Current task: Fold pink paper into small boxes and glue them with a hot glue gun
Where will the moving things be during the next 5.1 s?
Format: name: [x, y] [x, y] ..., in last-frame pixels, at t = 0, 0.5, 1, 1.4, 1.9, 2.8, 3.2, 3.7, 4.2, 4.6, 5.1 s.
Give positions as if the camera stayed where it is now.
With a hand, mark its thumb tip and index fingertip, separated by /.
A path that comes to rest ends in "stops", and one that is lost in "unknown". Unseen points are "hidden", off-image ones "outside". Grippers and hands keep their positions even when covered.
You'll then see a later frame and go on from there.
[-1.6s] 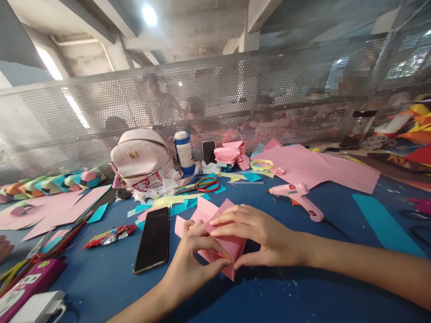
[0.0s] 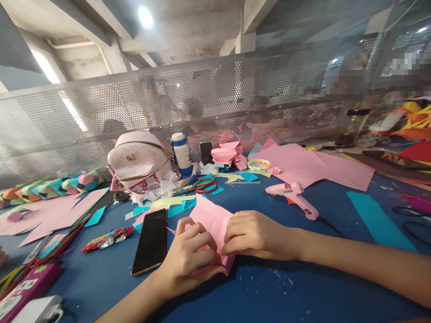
pink paper with folded edges: [214, 231] [214, 229] [215, 227] [214, 224] [216, 224] [220, 214] [220, 214] [222, 212] [221, 213] stops
left hand: [227, 265]/[220, 263] [226, 262]/[218, 265] [225, 260]/[221, 263] [224, 255]/[219, 261] [212, 253]/[212, 257] [209, 235]/[225, 229] [221, 238]/[234, 224] [232, 232]/[237, 225] [235, 229]/[237, 230] [232, 231]/[235, 226] [223, 232]/[226, 225]
right hand: [230, 254]/[225, 256] [229, 257]/[228, 258] [228, 257]/[226, 262] [226, 254]/[225, 256] [237, 232]/[235, 234] [240, 239]/[231, 229] [243, 227]/[245, 227] [244, 227]/[248, 227] [243, 224]/[243, 227] [238, 227]/[239, 227] [233, 225]/[230, 228]

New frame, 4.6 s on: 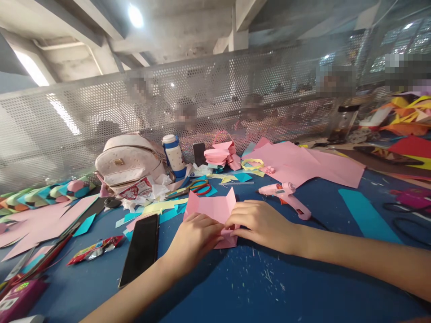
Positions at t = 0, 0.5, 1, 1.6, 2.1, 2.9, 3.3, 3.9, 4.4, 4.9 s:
left hand: [223, 236]/[226, 231] [213, 237]/[217, 230] [213, 236]/[216, 238] [212, 236]/[216, 242] [212, 237]/[216, 243] [211, 240]/[214, 240] [211, 237]/[226, 231] [224, 232]/[230, 239] [216, 230]/[221, 235] [220, 258]/[231, 245]
right hand: [228, 232]/[230, 231] [223, 230]/[221, 233] [226, 230]/[225, 235] [223, 232]/[223, 237] [225, 231]/[227, 238] [231, 235]/[231, 236] [239, 227]/[240, 232] [235, 234]/[236, 236] [241, 222]/[245, 231] [236, 238]/[239, 244]

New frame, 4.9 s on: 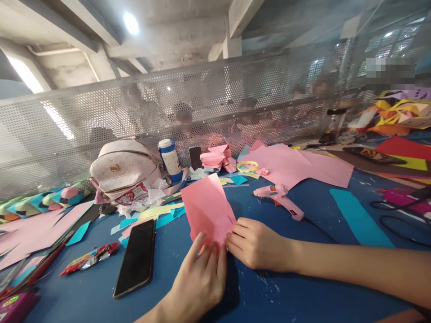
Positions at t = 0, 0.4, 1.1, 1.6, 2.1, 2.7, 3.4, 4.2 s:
pink paper with folded edges: [209, 214] [217, 221] [220, 225] [217, 226] [215, 225] [212, 224] [217, 224] [222, 225]
left hand: [215, 262]/[226, 248] [225, 271]/[232, 264] [197, 232]/[206, 227] [195, 231]/[206, 232] [193, 230]/[204, 231] [203, 245]/[209, 234] [208, 258]/[208, 220] [200, 251]/[196, 225]
right hand: [231, 241]/[234, 246] [234, 258]/[227, 255] [225, 288]/[212, 265] [227, 291]/[216, 262] [224, 288]/[220, 251] [227, 277]/[227, 264] [219, 291]/[211, 255] [224, 278]/[219, 252]

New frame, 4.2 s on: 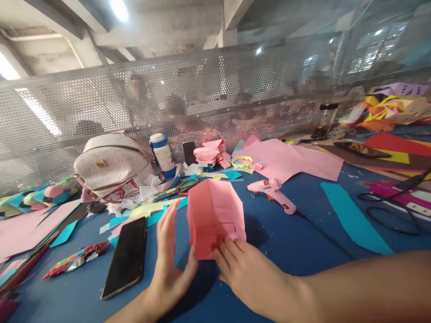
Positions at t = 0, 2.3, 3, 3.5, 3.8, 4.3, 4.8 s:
pink paper with folded edges: [215, 220] [216, 220] [206, 212] [209, 210] [207, 211] [204, 214] [208, 207]
right hand: [217, 272]/[212, 248] [232, 269]/[227, 260] [246, 227]/[235, 219] [230, 236]/[213, 226] [230, 238]/[214, 228] [232, 247]/[213, 228] [224, 229]/[213, 217]

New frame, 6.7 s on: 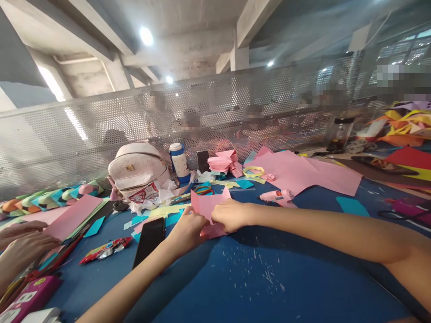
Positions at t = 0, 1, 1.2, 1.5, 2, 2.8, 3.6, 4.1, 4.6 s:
pink paper with folded edges: [211, 213] [211, 214] [213, 214] [215, 213] [216, 210] [215, 209] [224, 219] stops
left hand: [205, 231]/[206, 233] [206, 234]/[204, 231] [205, 232]/[202, 234] [206, 231]/[206, 234] [212, 232]/[212, 231] [209, 232]/[210, 233] [217, 258]/[222, 246] [226, 279]/[231, 273] [202, 223]/[206, 209]
right hand: [225, 231]/[223, 229] [228, 231]/[228, 226] [231, 230]/[232, 225] [232, 232]/[231, 228] [228, 235]/[222, 226] [233, 233]/[226, 229] [235, 259]/[226, 246] [223, 263]/[221, 247] [223, 261]/[222, 243]

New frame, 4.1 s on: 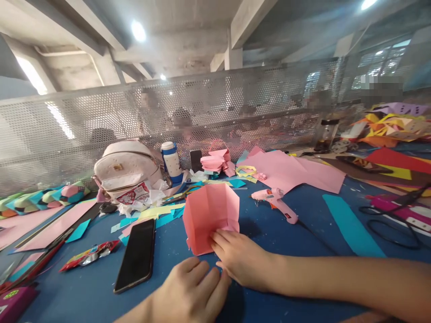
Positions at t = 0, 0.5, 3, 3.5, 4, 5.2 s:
pink paper with folded edges: [211, 219] [214, 217] [201, 246] [211, 267] [223, 276] [228, 281]
left hand: [216, 280]/[222, 273] [194, 223]/[198, 208] [186, 219]/[179, 225] [195, 218]/[188, 221] [197, 227]/[187, 226] [195, 234]/[201, 230]
right hand: [215, 263]/[213, 247] [214, 261]/[214, 243] [248, 228]/[242, 242] [212, 208]/[211, 210] [217, 228]/[213, 220] [215, 233]/[212, 230]

